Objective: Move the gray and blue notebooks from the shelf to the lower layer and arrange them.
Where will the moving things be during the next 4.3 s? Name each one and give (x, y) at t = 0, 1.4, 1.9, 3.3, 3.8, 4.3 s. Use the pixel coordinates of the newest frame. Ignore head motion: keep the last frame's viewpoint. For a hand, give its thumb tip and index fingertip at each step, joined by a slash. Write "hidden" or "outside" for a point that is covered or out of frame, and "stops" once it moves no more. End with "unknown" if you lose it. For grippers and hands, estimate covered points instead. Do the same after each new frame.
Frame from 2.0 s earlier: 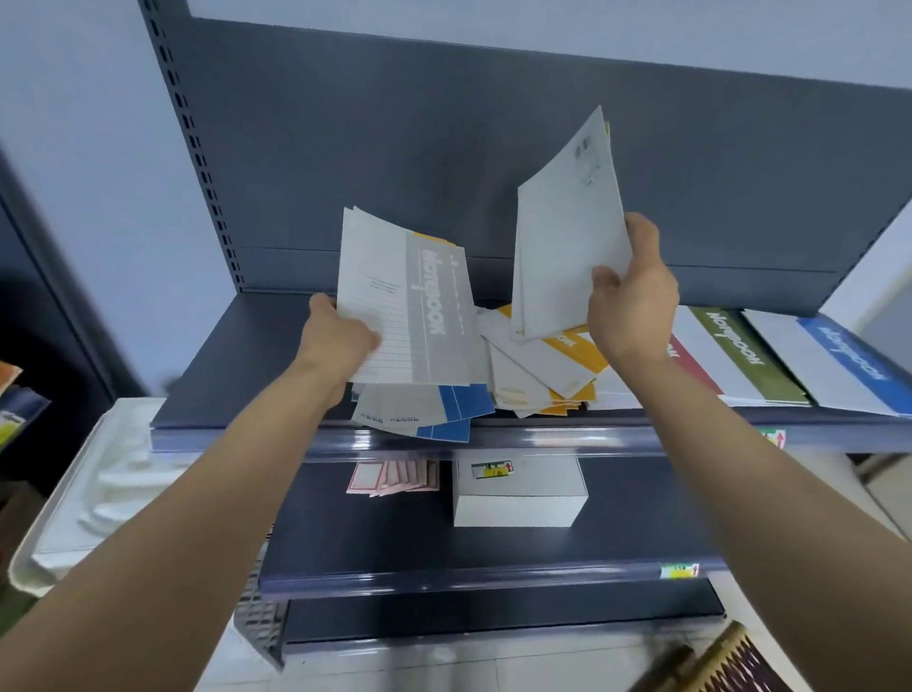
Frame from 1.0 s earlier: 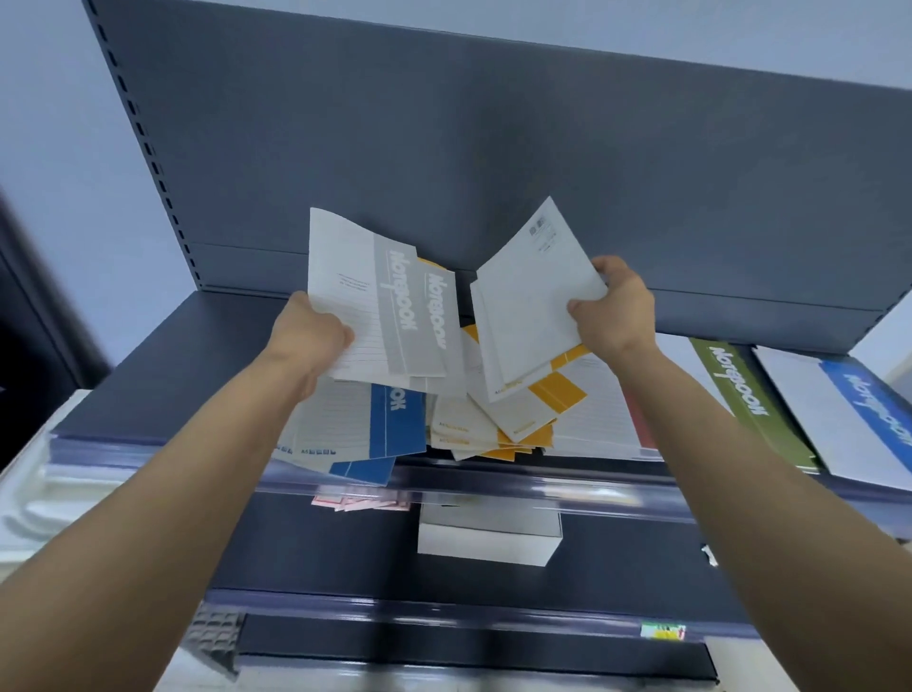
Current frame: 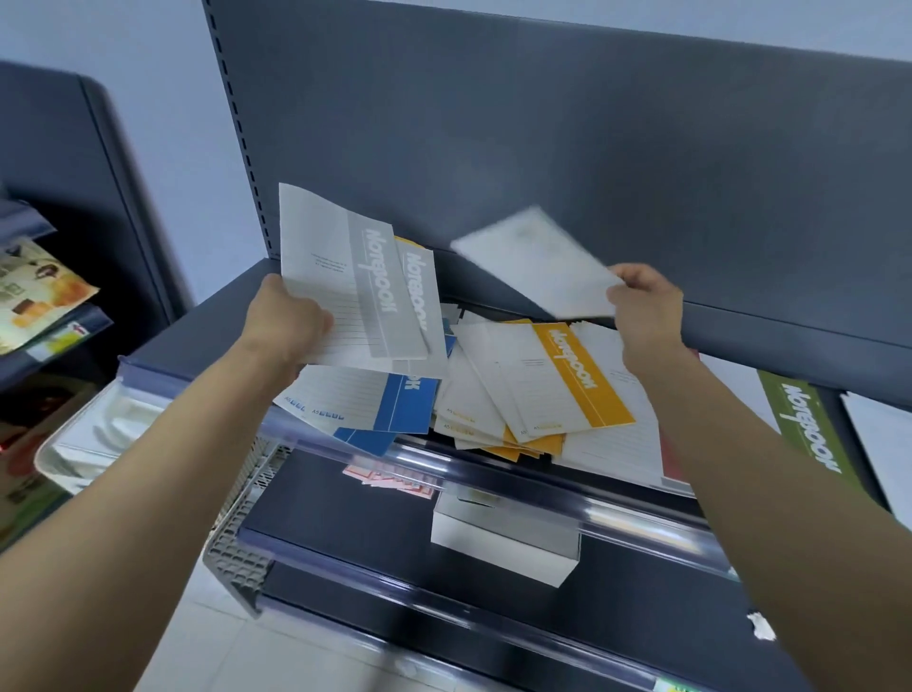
bunch of gray notebooks: (359, 285) (239, 260) (329, 301) (377, 360) (376, 364) (376, 345)
single gray notebook: (539, 264) (346, 341) (276, 389) stops
left hand: (317, 311)/(303, 285) (195, 288)/(180, 265) (278, 314)/(277, 290) (321, 368)/(308, 341) (321, 373)/(300, 343) (311, 330)/(313, 324)
right hand: (616, 295)/(601, 275) (457, 319)/(452, 314) (438, 299)/(440, 305) (468, 320)/(465, 315) (477, 322)/(473, 317) (495, 303)/(503, 307)

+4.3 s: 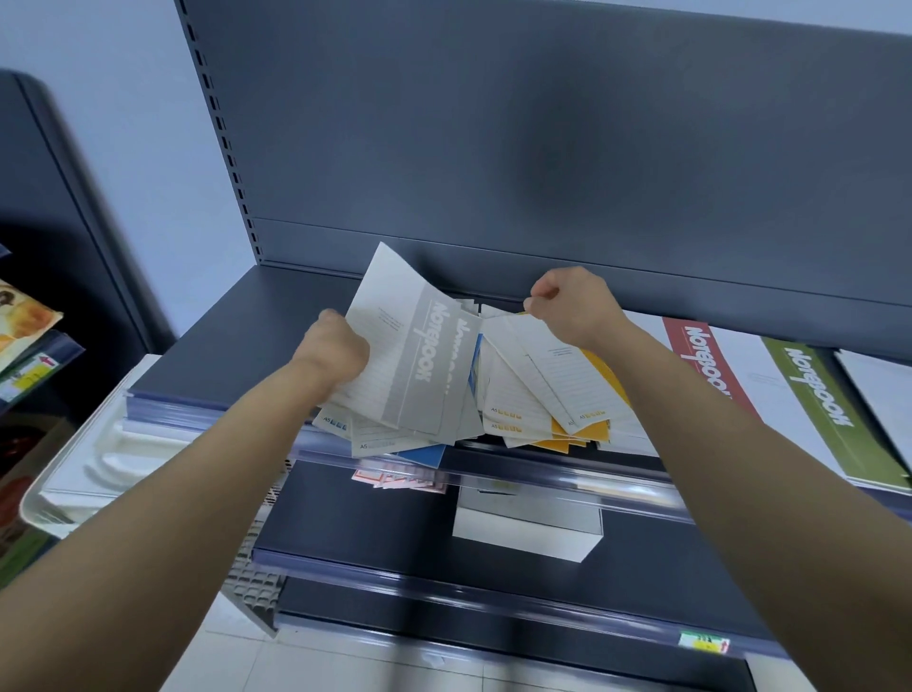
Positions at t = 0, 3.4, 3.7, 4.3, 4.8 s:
bunch of gray notebooks: (408, 350) (349, 357) (346, 359) (385, 345) (414, 335)
pair of blue notebooks: (420, 455) (429, 386) (425, 381) (495, 269) (521, 263)
left hand: (341, 342)/(338, 334) (302, 367)/(301, 368) (300, 371)/(300, 372) unknown
right hand: (535, 297)/(538, 300) (463, 360)/(465, 354) (441, 356)/(456, 349) (544, 249)/(568, 234) (568, 234)/(578, 226)

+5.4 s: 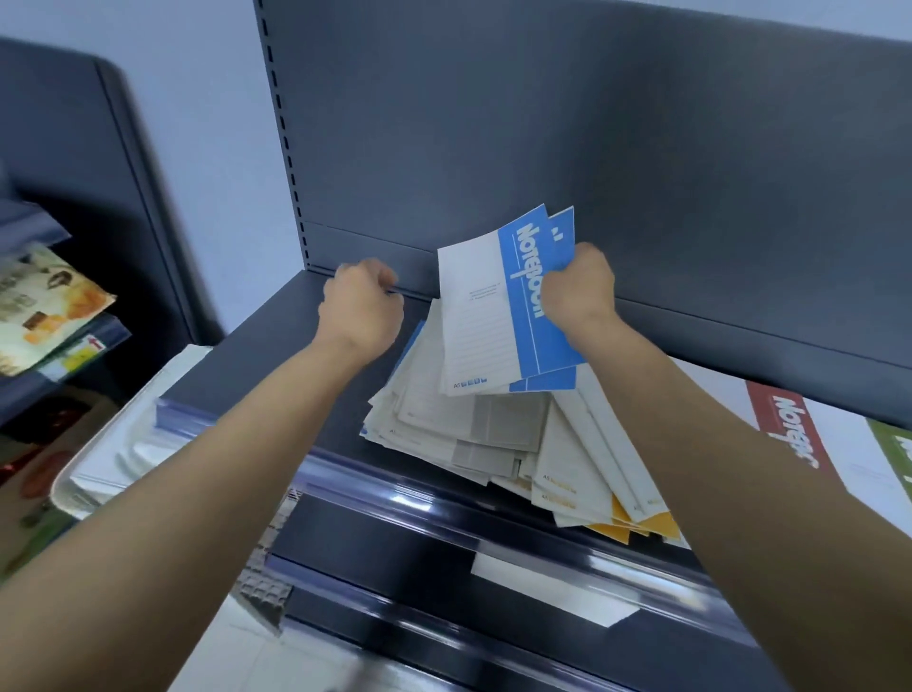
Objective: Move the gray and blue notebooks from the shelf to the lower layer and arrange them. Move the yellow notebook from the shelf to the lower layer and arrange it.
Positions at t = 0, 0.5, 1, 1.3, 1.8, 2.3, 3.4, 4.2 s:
yellow notebook: (616, 449) (616, 449) (616, 449) (616, 449) (616, 449) (646, 431) (610, 448) hidden
pair of blue notebooks: (502, 307) (349, 328) (314, 351) (325, 357) stops
left hand: (386, 291)/(391, 277) (278, 253)/(296, 247) (292, 270)/(309, 266) (345, 274)/(362, 271) (459, 215)/(472, 193) (588, 326)/(594, 304) (575, 297)/(576, 269) outside
right hand: (552, 268)/(552, 263) (398, 297)/(391, 292) (398, 317)/(387, 315) (443, 284)/(442, 291) (599, 271)/(619, 255) (682, 434)/(710, 428) (645, 355)/(666, 365) outside

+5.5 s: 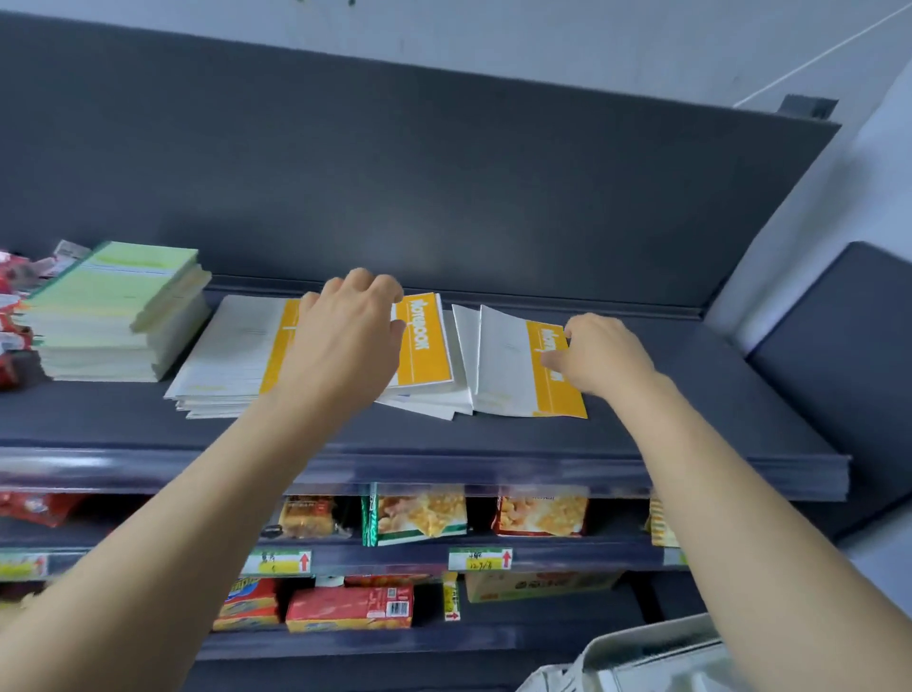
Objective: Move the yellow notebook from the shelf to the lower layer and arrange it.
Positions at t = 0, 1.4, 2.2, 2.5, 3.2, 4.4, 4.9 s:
yellow notebook: (527, 367) (556, 326) (515, 273) (512, 267) (560, 347) (595, 321) (573, 351)
yellow notebook: (406, 342) (398, 342) (339, 298) (336, 290) (391, 312) (399, 317) (425, 315)
left hand: (397, 308)/(392, 283) (405, 356)/(355, 336) (289, 301)/(283, 291) (285, 293)/(281, 285) (340, 312)/(341, 301) (348, 318)/(350, 310) (381, 306)/(377, 300)
right hand: (542, 354)/(574, 356) (616, 329)/(610, 326) (574, 276)/(570, 277) (573, 272)/(569, 270) (615, 342)/(614, 342) (643, 325)/(652, 313) (609, 346)/(617, 336)

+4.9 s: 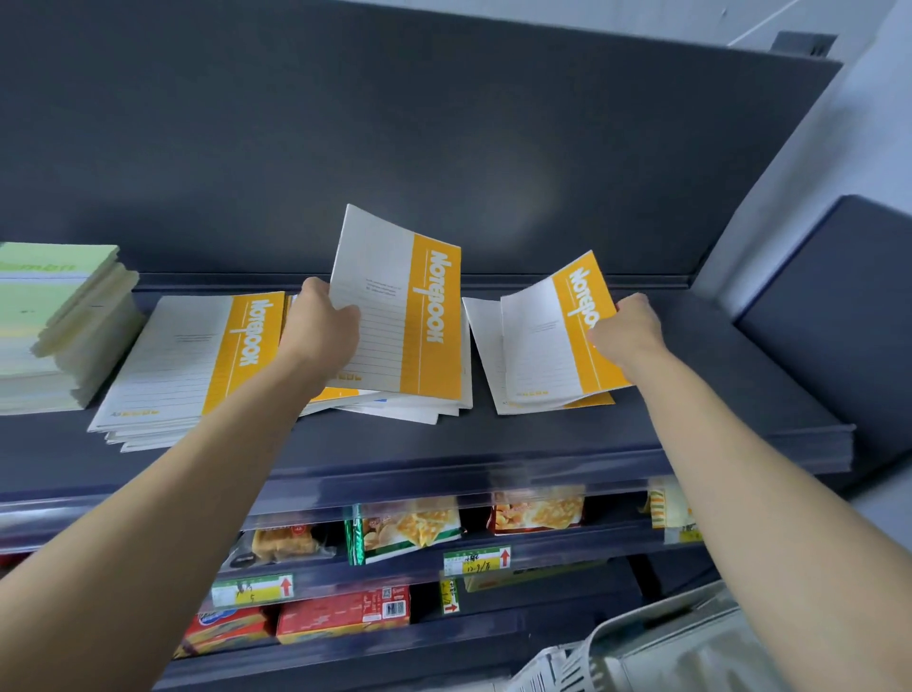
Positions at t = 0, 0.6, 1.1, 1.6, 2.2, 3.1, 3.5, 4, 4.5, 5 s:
yellow notebook: (563, 335) (518, 295) (490, 285) (489, 344) (465, 367) (750, 511) hidden hidden hidden hidden
yellow notebook: (396, 307) (408, 303) (397, 296) (413, 313) (388, 326) (662, 401) outside hidden hidden hidden
yellow notebook: (496, 364) (496, 364) (496, 364) (496, 364) (540, 357) (874, 545) hidden hidden hidden hidden
left hand: (344, 301)/(338, 293) (345, 285)/(350, 297) (332, 291)/(339, 301) (361, 313)/(372, 299) (331, 331)/(339, 307) (594, 371)/(611, 359) outside unknown
right hand: (602, 326)/(609, 315) (531, 282)/(528, 272) (495, 276)/(482, 279) (536, 297)/(521, 301) (569, 375)/(587, 372) outside unknown

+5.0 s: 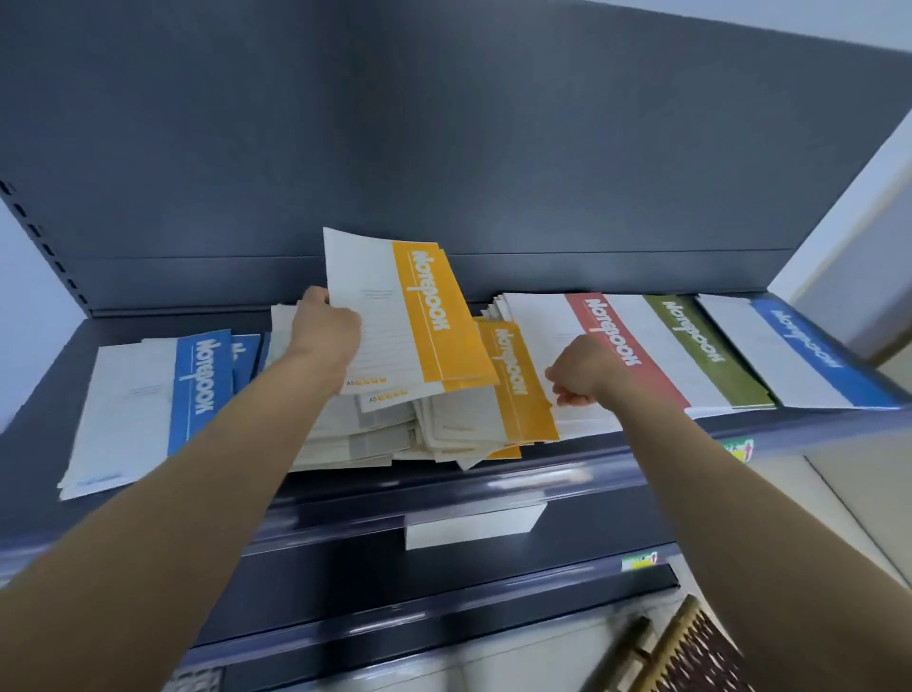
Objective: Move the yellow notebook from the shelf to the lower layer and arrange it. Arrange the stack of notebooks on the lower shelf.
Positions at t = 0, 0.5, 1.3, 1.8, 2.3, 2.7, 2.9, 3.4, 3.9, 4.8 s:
bunch of gray notebooks: (349, 421) (349, 421) (349, 421) (314, 375) (307, 366) (312, 359) (305, 359) (324, 366) (344, 364) (322, 362)
yellow notebook: (467, 342) (526, 371) (482, 362) stops
yellow notebook: (399, 314) (476, 362) (401, 355) stops
single blue notebook: hidden hidden (250, 370) (250, 370) (250, 370) (250, 370) (250, 370) (295, 408) (303, 387) (140, 389)
left hand: (343, 311)/(346, 300) (424, 351)/(422, 352) (228, 389)/(220, 356) (212, 402)/(218, 373) (220, 422)/(254, 415) (222, 417)/(254, 408) (236, 415)/(256, 404) (270, 405)/(255, 411) (254, 396)/(246, 393) (55, 410)/(60, 419)
right hand: (551, 371)/(553, 379) (510, 300)/(504, 308) (276, 421)/(277, 348) (271, 439)/(254, 387) (251, 462)/(256, 395) (261, 453)/(256, 388) (265, 430)/(236, 384) (286, 393)/(268, 369) (299, 365)/(296, 367) (271, 389)/(277, 386)

